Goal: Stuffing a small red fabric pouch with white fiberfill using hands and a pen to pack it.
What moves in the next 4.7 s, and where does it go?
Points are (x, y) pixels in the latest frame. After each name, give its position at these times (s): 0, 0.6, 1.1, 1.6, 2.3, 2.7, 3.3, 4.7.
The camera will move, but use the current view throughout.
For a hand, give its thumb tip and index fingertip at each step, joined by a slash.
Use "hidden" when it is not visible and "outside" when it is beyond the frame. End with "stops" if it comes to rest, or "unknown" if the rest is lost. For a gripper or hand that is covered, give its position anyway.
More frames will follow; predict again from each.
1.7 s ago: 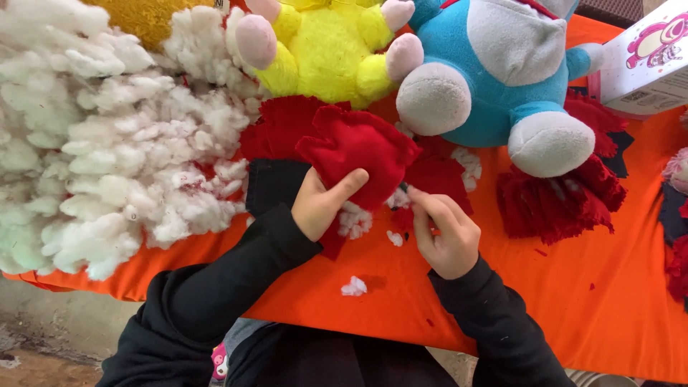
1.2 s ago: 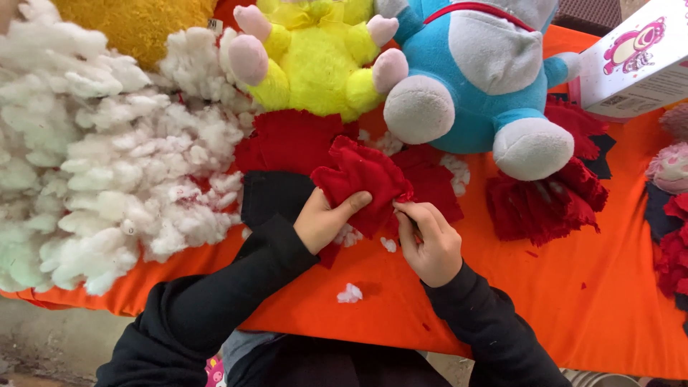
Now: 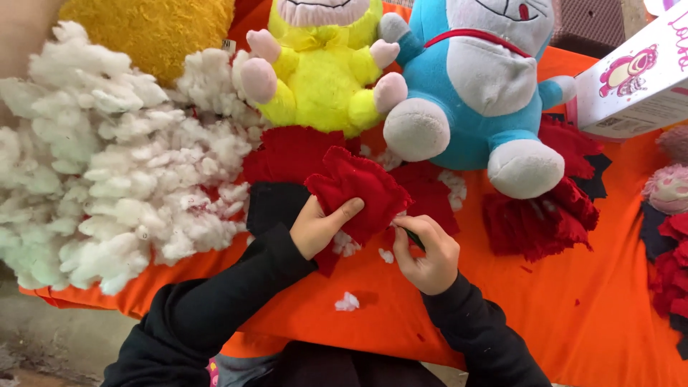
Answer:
small red fabric pouch: (359, 193) (366, 194) (338, 174) (366, 201) (361, 188) (354, 181) (358, 194) (341, 173)
black pen: (411, 234) (401, 210) (394, 192) (396, 201) (397, 212) (403, 209) (404, 213) (417, 178)
left hand: (367, 201)/(361, 193) (361, 199)/(361, 196) (340, 161)/(338, 157) (370, 200)/(366, 196) (363, 184)/(356, 182) (362, 183)/(350, 180) (345, 178)/(348, 177) (325, 156)/(326, 152)
right hand: (397, 222)/(390, 218) (412, 220)/(400, 213) (424, 216)/(410, 209) (407, 223)/(394, 220) (410, 223)/(399, 216) (419, 218)/(406, 213) (411, 226)/(397, 219) (399, 213)/(391, 193)

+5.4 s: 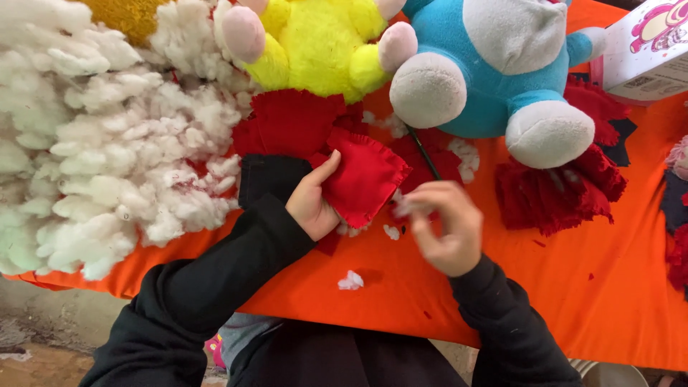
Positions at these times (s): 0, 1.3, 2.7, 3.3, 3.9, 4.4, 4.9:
small red fabric pouch: (361, 176) (368, 168) (355, 167) (374, 179) (352, 167) (344, 158) (338, 155)
white fiberfill tuft: (405, 202) (419, 198) hidden hidden hidden hidden (411, 175)
left hand: (338, 150)/(354, 153) (358, 178)/(362, 179) (338, 167)/(362, 163) (353, 177)/(378, 201) (340, 166)/(353, 174) (337, 170)/(358, 188) (322, 151)/(343, 156)
right hand: (412, 206)/(405, 196) (419, 195)/(406, 186) (417, 211)/(430, 221) (419, 246)/(422, 245) (395, 206)/(400, 222) (374, 192)/(382, 195) (406, 179)/(412, 158)

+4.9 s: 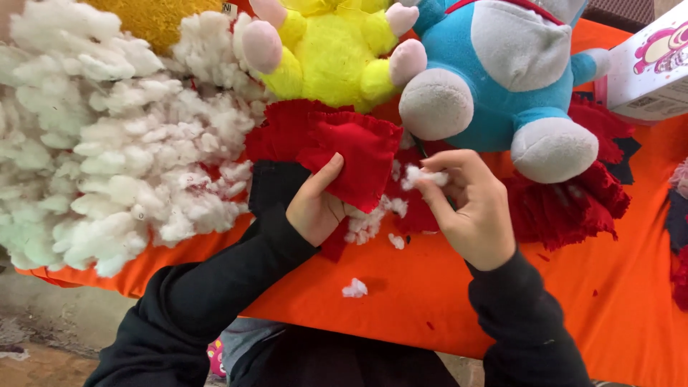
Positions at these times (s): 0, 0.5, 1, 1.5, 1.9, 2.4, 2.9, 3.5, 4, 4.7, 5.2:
small red fabric pouch: (353, 157) (366, 164) (384, 178) (369, 168) (375, 168) (374, 173) (378, 185) (367, 167) (381, 166) (395, 183) (394, 186)
white fiberfill tuft: (424, 177) (413, 201) (411, 201) (387, 216) (416, 199) (387, 209) (391, 203) (395, 195) (395, 200) hidden hidden
left hand: (339, 152)/(357, 158) (361, 173)/(365, 164) (382, 189)/(332, 159) (387, 206)/(376, 196) (373, 188)/(377, 192) (378, 196)/(380, 202) (394, 223)/(392, 220) (376, 195)/(376, 198) (375, 195)/(376, 196) (377, 200)/(372, 173) (383, 195)/(377, 175)
right hand: (418, 182)/(425, 161) (419, 202)/(428, 184) (417, 201)/(406, 203) (391, 218)/(377, 208) (415, 197)/(408, 196) (394, 206)/(395, 206) (409, 206)/(424, 203) (382, 211)/(401, 185) (382, 212)/(413, 196) (392, 207)/(396, 198) (387, 210)/(399, 201)

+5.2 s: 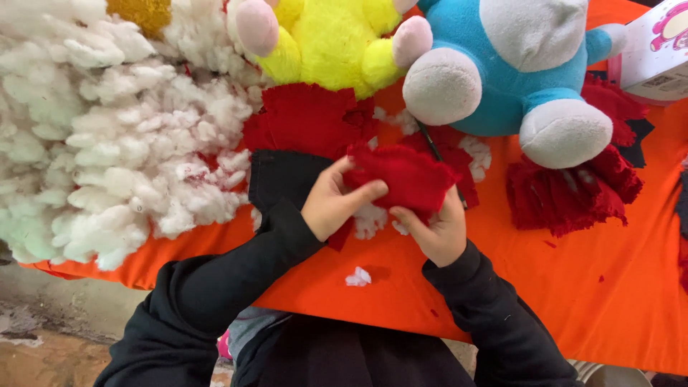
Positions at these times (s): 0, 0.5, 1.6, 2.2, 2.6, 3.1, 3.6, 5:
small red fabric pouch: (400, 178) (399, 185) (370, 181) (380, 188) (377, 176) (379, 178) (379, 179) (417, 160)
white fiberfill tuft: hidden hidden (408, 211) (462, 195) (451, 209) (445, 185) (429, 196) (482, 171)
left hand: (389, 189)/(382, 167) (399, 198)/(392, 179) (359, 153)/(362, 159) (367, 169)/(373, 172) (368, 167)/(366, 165) (379, 173)/(372, 169) (376, 175)/(373, 171) (434, 187)/(428, 178)
right hand: (393, 204)/(406, 194) (389, 208)/(403, 189) (411, 209)/(419, 206) (476, 182)/(465, 176) (445, 185)/(446, 180) (444, 187)/(453, 154) (430, 195)/(430, 184) (490, 166)/(482, 164)

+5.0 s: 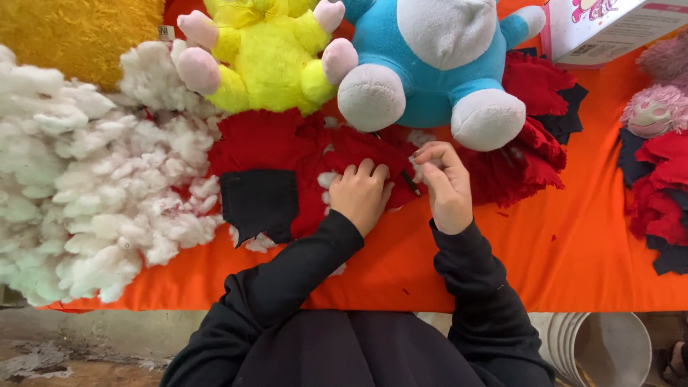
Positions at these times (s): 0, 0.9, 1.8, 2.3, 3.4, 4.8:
small red fabric pouch: (368, 161) (362, 149) (367, 154) (374, 162) (386, 168) (369, 164)
white fiberfill tuft: (418, 168) (383, 179) (383, 162) (405, 194) hidden hidden
left hand: (388, 184)/(380, 176) (371, 167)/(376, 164) (372, 163)/(375, 160) (395, 191)/(396, 188) (382, 185)/(380, 176) (378, 167)/(373, 163)
right hand: (424, 162)/(417, 162) (386, 181)/(390, 171) (396, 165)/(385, 163) (394, 183)/(397, 171) (393, 184)/(399, 173) (413, 182)/(406, 164)

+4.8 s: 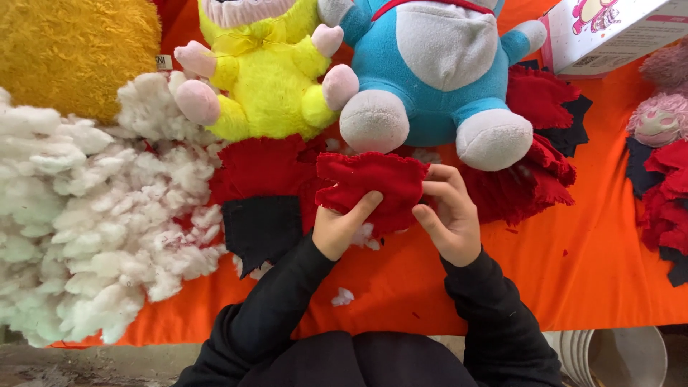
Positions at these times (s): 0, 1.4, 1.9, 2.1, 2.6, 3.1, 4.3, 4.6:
small red fabric pouch: (372, 189) (369, 199) (300, 187) (291, 178) (312, 193) (320, 195) (313, 204) (322, 206)
black pen: (388, 165) (388, 165) (397, 175) (394, 185) (393, 211) (381, 209) (369, 229) (369, 235)
left hand: (381, 192)/(375, 188) (378, 216)/(367, 208) (302, 185)/(301, 171) (288, 177)/(292, 169) (316, 194)/(315, 178) (326, 199)/(320, 191) (291, 186)/(301, 194) (307, 196)/(312, 201)
right hand: (417, 208)/(410, 188) (397, 227)/(381, 219) (414, 202)/(408, 184) (429, 208)/(418, 188) (406, 208)/(396, 206) (396, 207)/(384, 205) (369, 223)/(357, 218) (363, 227)/(353, 220)

